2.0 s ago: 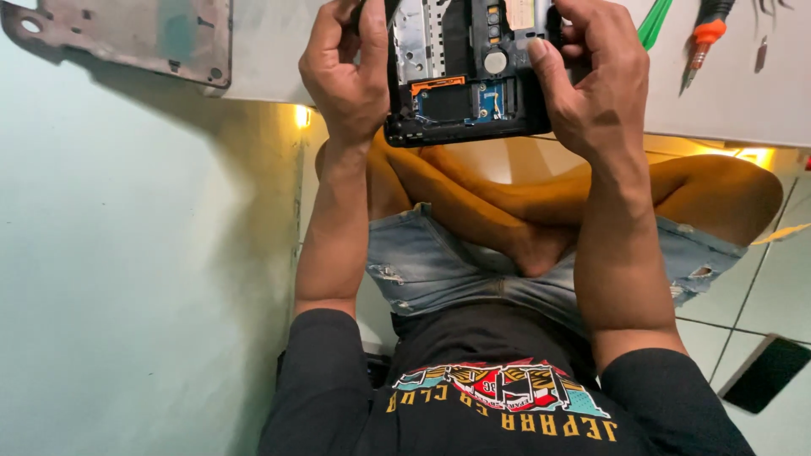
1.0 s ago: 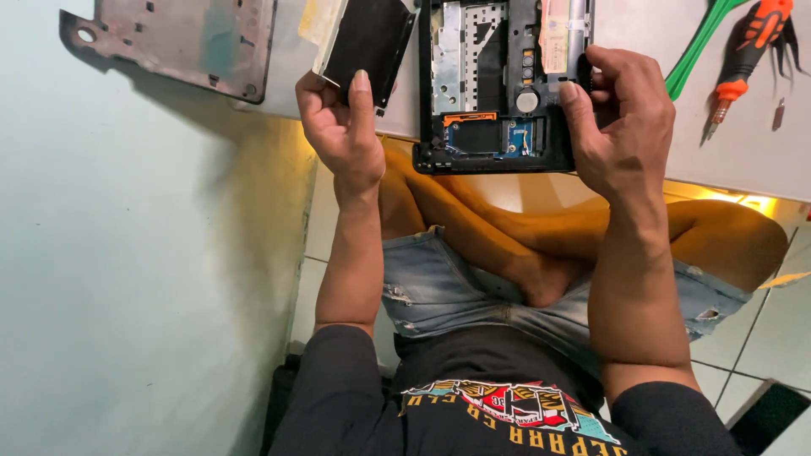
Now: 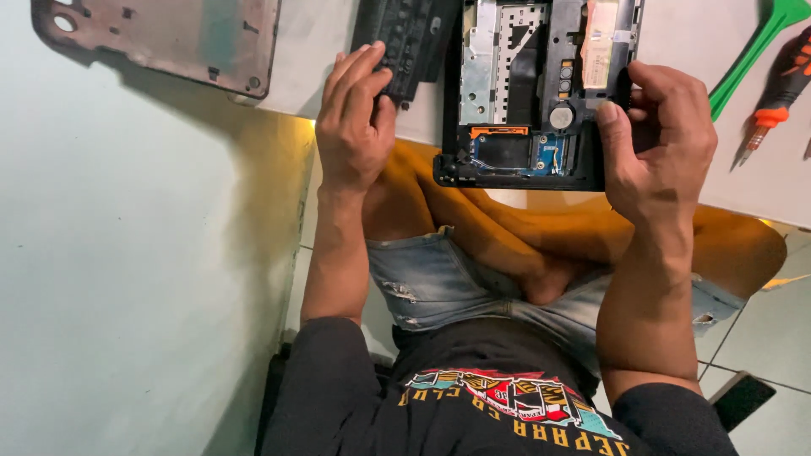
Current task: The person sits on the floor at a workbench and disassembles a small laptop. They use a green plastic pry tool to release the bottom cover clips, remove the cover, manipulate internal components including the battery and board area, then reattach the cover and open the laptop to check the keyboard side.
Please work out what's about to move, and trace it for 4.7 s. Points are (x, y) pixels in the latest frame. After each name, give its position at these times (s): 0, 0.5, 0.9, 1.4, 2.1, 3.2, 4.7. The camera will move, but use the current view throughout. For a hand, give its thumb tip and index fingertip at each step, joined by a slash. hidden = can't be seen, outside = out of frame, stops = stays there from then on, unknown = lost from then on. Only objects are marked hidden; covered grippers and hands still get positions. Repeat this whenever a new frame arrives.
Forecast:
small black laptop with exposed internals: (539, 81) (543, 47) (553, 43) (548, 46) (551, 38) (553, 52) (542, 89)
black drive bracket plate with printed label: (403, 41) (399, 20) (408, 9) outside (352, 4) stops
left hand: (375, 87)/(388, 78) (471, 169)/(453, 130) (413, 67)/(403, 37) (370, 7)/outside (493, 113)/(473, 89) (494, 170)/(475, 96) (508, 189)/(452, 129)
right hand: (610, 104)/(632, 67) (611, 85)/(636, 48) (620, 83)/(644, 49) (616, 90)/(637, 52) (617, 94)/(638, 57) (650, 91)/(658, 69) (681, 183)/(641, 158)

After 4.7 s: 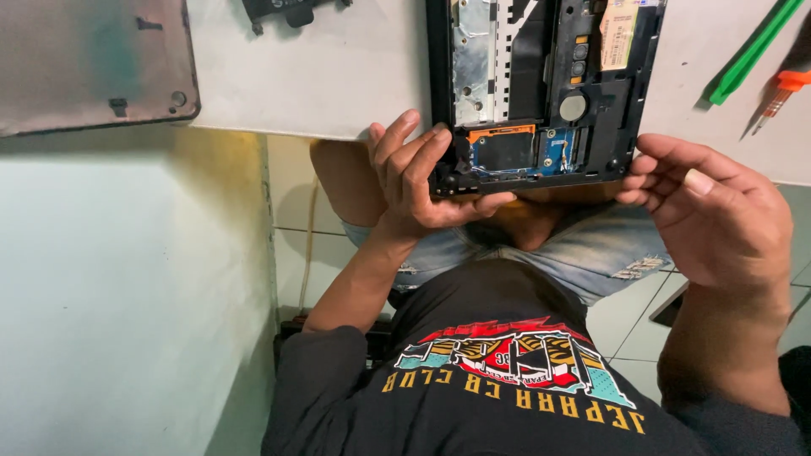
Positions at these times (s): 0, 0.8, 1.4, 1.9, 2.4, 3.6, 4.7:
small black laptop with exposed internals: (542, 73) (541, 80) (552, 88) (544, 79) (545, 78) (551, 63) (545, 103)
left hand: (509, 198)/(441, 139) (504, 199)/(439, 139) (516, 195)/(459, 137) (590, 188)/(583, 168) (633, 211)/(616, 193) (601, 198)/(579, 173) (510, 177)/(438, 155)
right hand: (694, 183)/(647, 142) (597, 184)/(650, 134) (611, 175)/(665, 146) (600, 175)/(655, 135) (587, 177)/(639, 134) (644, 149)/(633, 122) (599, 169)/(604, 145)

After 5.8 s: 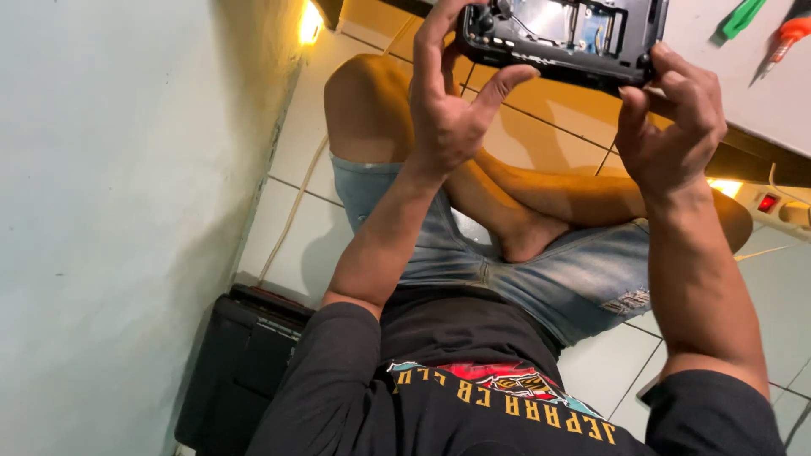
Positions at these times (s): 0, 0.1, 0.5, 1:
small black laptop with exposed internals: (565, 28) (580, 27) (639, 1) outside
left hand: (524, 69)/(458, 5) (540, 75)/(467, 2) (590, 60)/outside (556, 103)/(504, 19)
right hand: (630, 94)/(673, 82) (645, 102)/(698, 90) (710, 98)/(759, 80) (688, 106)/(724, 101)

